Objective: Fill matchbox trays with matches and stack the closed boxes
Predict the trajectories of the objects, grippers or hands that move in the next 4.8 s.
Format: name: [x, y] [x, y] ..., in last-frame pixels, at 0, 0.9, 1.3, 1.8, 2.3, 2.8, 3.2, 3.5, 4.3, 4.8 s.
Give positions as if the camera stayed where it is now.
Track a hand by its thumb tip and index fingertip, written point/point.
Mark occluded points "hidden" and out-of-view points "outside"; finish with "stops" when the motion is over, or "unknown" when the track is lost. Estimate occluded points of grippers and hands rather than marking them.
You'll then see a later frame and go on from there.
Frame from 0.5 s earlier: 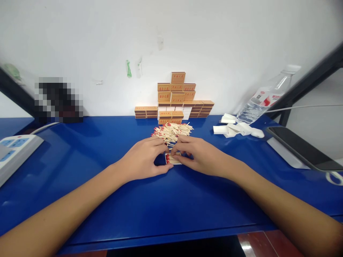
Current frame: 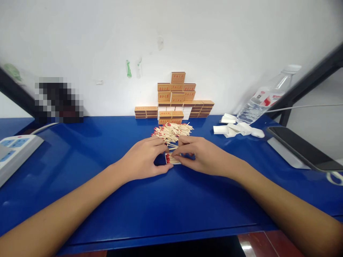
white matchbox tray with matches: [173, 159] [173, 159] [174, 154] [172, 147] [175, 135] [176, 133] [176, 128] [172, 136] [174, 134] [177, 129]
orange matchbox: [140, 109] [140, 109] [140, 109] [140, 109] [139, 109] [139, 110] [138, 117] [149, 133] [133, 111] [139, 108]
left hand: [173, 164]/[167, 157] [173, 163]/[167, 157] [171, 161]/[169, 154] [167, 150]/[165, 141] [141, 110]/[134, 109] [144, 114]/[135, 109] [139, 124]/[133, 117] [149, 141]/[147, 130] [135, 114]/[129, 110] [141, 109]/[134, 104]
right hand: [177, 158]/[173, 161] [177, 159]/[175, 164] [182, 141]/[185, 145] [180, 152]/[177, 144] [181, 142]/[179, 134] [183, 140]/[182, 132] [183, 136]/[181, 129] [180, 143]/[177, 136] [182, 139]/[180, 133] [184, 135]/[181, 128]

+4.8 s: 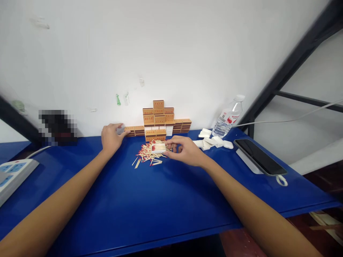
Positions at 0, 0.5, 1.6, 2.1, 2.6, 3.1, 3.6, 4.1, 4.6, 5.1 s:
white matchbox tray with matches: [159, 148] [168, 165] [168, 170] [162, 154] [160, 159] [161, 154] hidden hidden hidden hidden
orange matchbox sleeve: [186, 121] [187, 120] [190, 119] [144, 155] [146, 159] [148, 156] [149, 155] [132, 130] [138, 127] [139, 127]
left hand: [130, 130]/[125, 127] [182, 120]/[181, 123] [189, 125]/[189, 116] [144, 160]/[145, 150] [145, 165]/[147, 153] [144, 165]/[145, 152] [146, 164]/[146, 148] [132, 133]/[131, 127] [139, 129]/[136, 123] [140, 129]/[138, 123]
right hand: [164, 154]/[163, 147] [177, 168]/[169, 162] [177, 173]/[170, 167] [168, 159]/[166, 152] [167, 164]/[163, 157] [165, 159]/[164, 153] [154, 162]/[150, 153] [159, 163]/[153, 142] [163, 155]/[158, 151] [167, 152]/[164, 155]

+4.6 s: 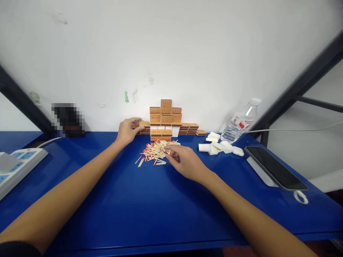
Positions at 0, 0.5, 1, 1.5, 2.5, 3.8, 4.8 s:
white matchbox tray: [204, 148] [204, 148] [205, 148] [164, 174] [165, 181] [163, 178] [160, 173]
small bunch of red-tipped matches: hidden hidden hidden hidden [163, 165] [163, 177] [160, 174]
left hand: [145, 127]/[143, 121] [146, 127]/[144, 120] [139, 144]/[140, 142] [160, 186]/[156, 169] [160, 190]/[162, 175] [158, 184]/[156, 177] [157, 178]/[157, 172]
right hand: [168, 155]/[163, 150] [172, 152]/[169, 155] [203, 152]/[204, 144] [164, 183]/[165, 173] [167, 164]/[168, 167] [158, 166]/[166, 175] [162, 173]/[166, 177]

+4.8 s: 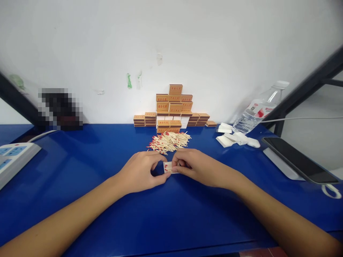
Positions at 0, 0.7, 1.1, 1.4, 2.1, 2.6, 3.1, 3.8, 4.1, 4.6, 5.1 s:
small bunch of red-tipped matches: hidden hidden [172, 138] [174, 135] [172, 156] [170, 162] stops
right hand: [174, 168]/[178, 171] [173, 136]/[176, 139] [175, 139]/[179, 142] [178, 136]/[181, 141] [174, 159]/[177, 162] [173, 164]/[172, 164] [177, 160]/[179, 164] [176, 162]/[177, 164] [174, 160]/[176, 162] stops

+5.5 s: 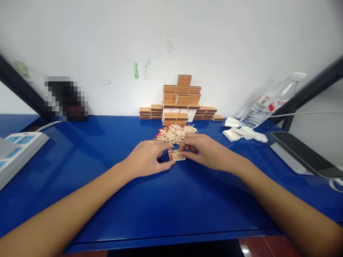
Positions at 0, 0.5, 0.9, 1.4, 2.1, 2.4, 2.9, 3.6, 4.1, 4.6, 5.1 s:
white matchbox tray: [177, 156] [176, 155] [177, 155] [177, 157] [178, 157] [178, 158] [178, 158] [183, 168] [181, 165] [178, 158] [176, 155]
small bunch of red-tipped matches: hidden hidden hidden hidden hidden hidden hidden hidden [170, 134] [175, 136] [176, 151]
left hand: [173, 162]/[170, 155] [173, 161]/[169, 156] [173, 161]/[169, 156] [173, 163]/[169, 158] [174, 163]/[170, 158] [174, 164]/[171, 158] [174, 164]/[172, 157] [178, 176]/[176, 166] [177, 172]/[173, 165] [174, 164]/[171, 158] [173, 161]/[169, 155]
right hand: [180, 153]/[183, 155] [181, 153]/[184, 156] [180, 152]/[183, 155] [179, 155]/[179, 158] [183, 154]/[183, 157] [182, 155]/[183, 158] [182, 150]/[186, 153] [167, 134]/[169, 132] [170, 136]/[174, 136] [177, 135]/[182, 138] [178, 152]/[180, 154]

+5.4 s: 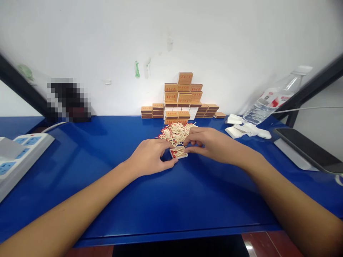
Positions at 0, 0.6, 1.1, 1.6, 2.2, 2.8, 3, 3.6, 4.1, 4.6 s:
white matchbox tray: [179, 153] [178, 154] [179, 155] [180, 156] [188, 174] [184, 169] [185, 169] [178, 157] stops
small bunch of red-tipped matches: hidden hidden hidden hidden hidden [177, 146] [179, 146] [186, 143] [180, 150] [179, 151]
left hand: [176, 160]/[173, 153] [175, 159]/[173, 153] [176, 161]/[172, 155] [176, 162]/[174, 154] [183, 179]/[182, 171] [181, 175]/[178, 166] [181, 175]/[179, 167] [175, 163]/[172, 157] stops
right hand: [185, 150]/[186, 149] [185, 149]/[189, 152] [180, 151]/[181, 156] [186, 148]/[187, 151] [181, 146]/[181, 145] [180, 147]/[180, 147] [183, 146]/[182, 147] [190, 142]/[193, 146] [187, 148]/[188, 149] [186, 151]/[189, 156]

